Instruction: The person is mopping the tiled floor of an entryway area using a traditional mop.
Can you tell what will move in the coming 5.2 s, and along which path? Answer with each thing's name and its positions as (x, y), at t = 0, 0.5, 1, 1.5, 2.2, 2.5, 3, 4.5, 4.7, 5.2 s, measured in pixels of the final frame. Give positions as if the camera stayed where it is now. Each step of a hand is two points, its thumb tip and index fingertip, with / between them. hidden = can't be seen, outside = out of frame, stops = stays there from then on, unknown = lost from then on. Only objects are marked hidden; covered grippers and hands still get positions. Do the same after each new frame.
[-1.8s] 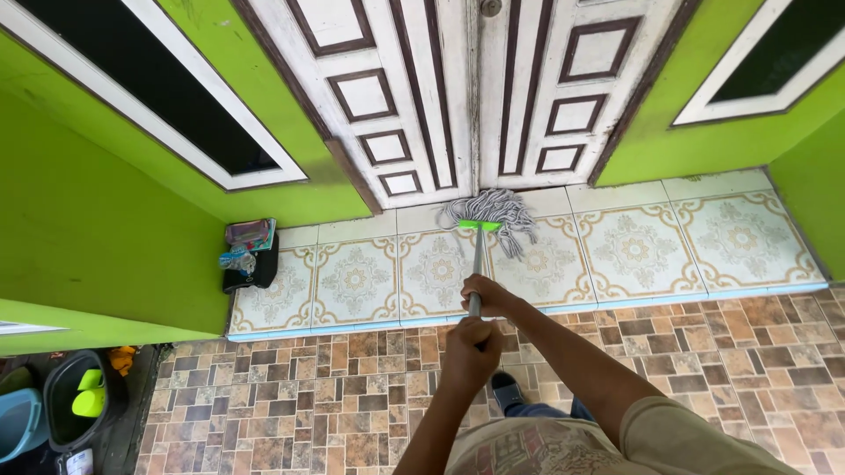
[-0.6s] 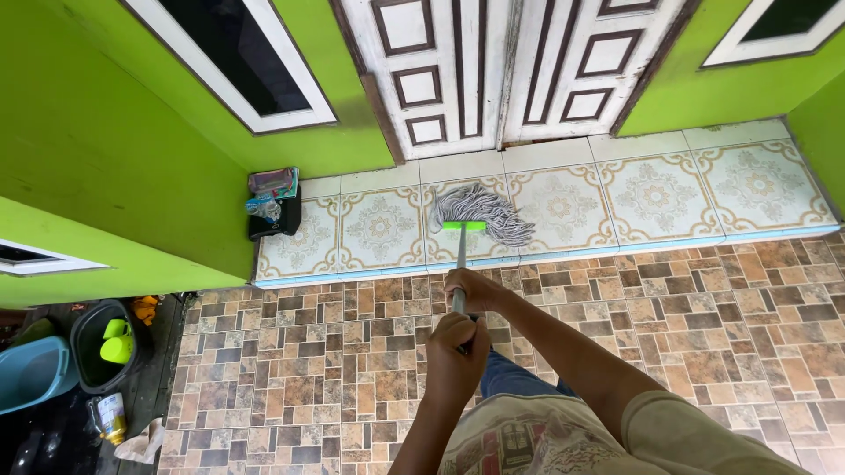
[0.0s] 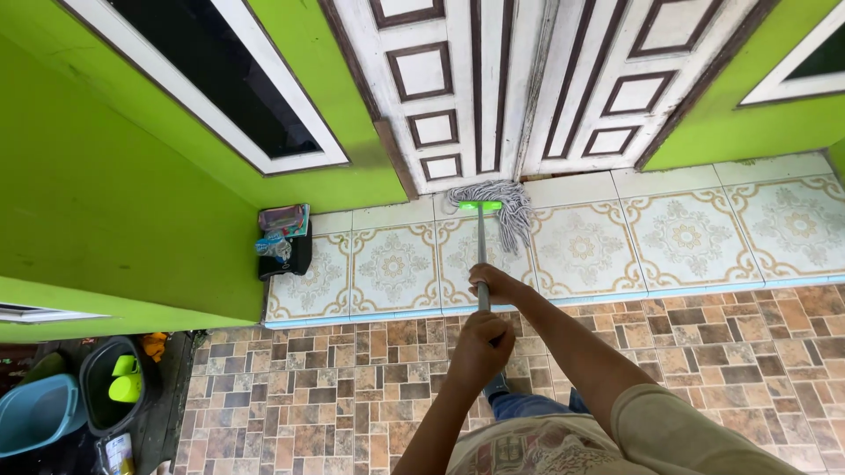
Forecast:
string mop with green clamp and grey handle: (481, 230) (474, 219) (446, 312) (390, 400) (371, 273) (365, 231) (356, 256) (270, 278) (274, 246) (214, 242)
left hand: (511, 325)/(498, 342) (495, 308)/(481, 326) (428, 412)/(403, 442) outside (360, 368)/(348, 386) (359, 309)/(346, 326) (332, 341)/(318, 357) (247, 363)/(233, 379) (254, 328)/(238, 344) (167, 314)/(150, 328)
right hand: (471, 290)/(481, 286) (460, 284)/(471, 278) (421, 360)/(434, 355) (391, 433)/(392, 431) (377, 328)/(386, 322) (371, 283)/(384, 278) (361, 307)/(373, 303) (297, 327)/(302, 325) (298, 293)/(306, 292) (228, 291)/(239, 288)

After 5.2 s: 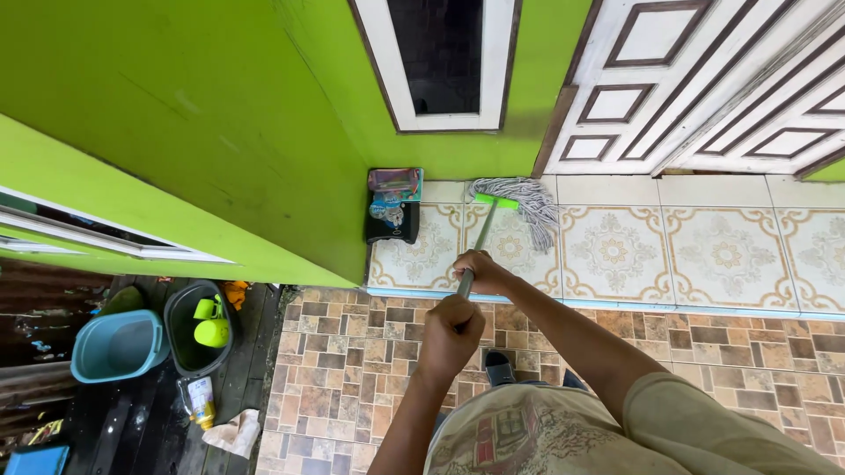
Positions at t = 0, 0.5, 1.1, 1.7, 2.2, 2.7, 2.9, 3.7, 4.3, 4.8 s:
string mop with green clamp and grey handle: (487, 224) (436, 225) (546, 271) (510, 351) (370, 392) (426, 392) (501, 389) (758, 408) (580, 430) (641, 417)
left hand: (478, 311)/(461, 326) (457, 307)/(441, 327) (566, 379)/(536, 390) outside outside outside outside outside outside outside
right hand: (454, 278)/(471, 277) (433, 284)/(445, 277) (518, 314)/(531, 313) (470, 384)/(474, 383) (358, 425)/(365, 427) (407, 422)/(414, 421) (465, 418)/(470, 416) (648, 425)/(661, 430) (534, 461)/(550, 456) (584, 445)/(590, 442)

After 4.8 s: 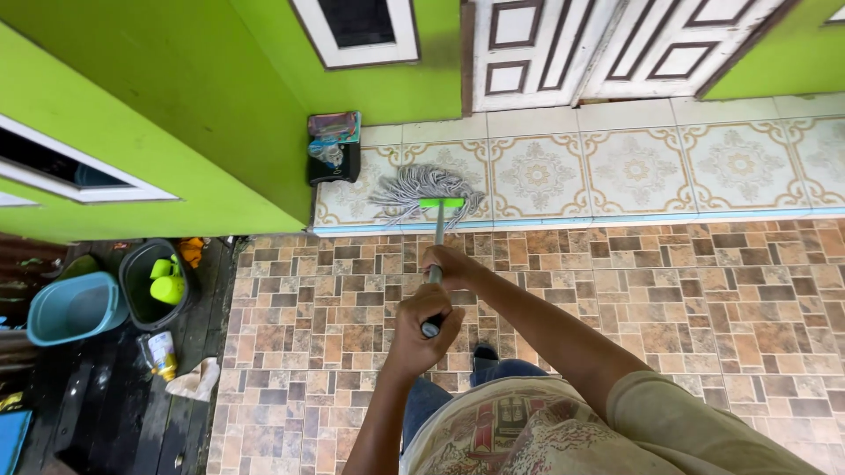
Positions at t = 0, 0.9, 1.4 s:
string mop with green clamp and grey handle: (440, 222) (545, 195) (414, 142)
left hand: (459, 311)/(440, 327) (517, 278)/(503, 286) (399, 213)/(392, 217)
right hand: (427, 278)/(432, 275) (502, 252)/(507, 255) (404, 208)/(413, 206)

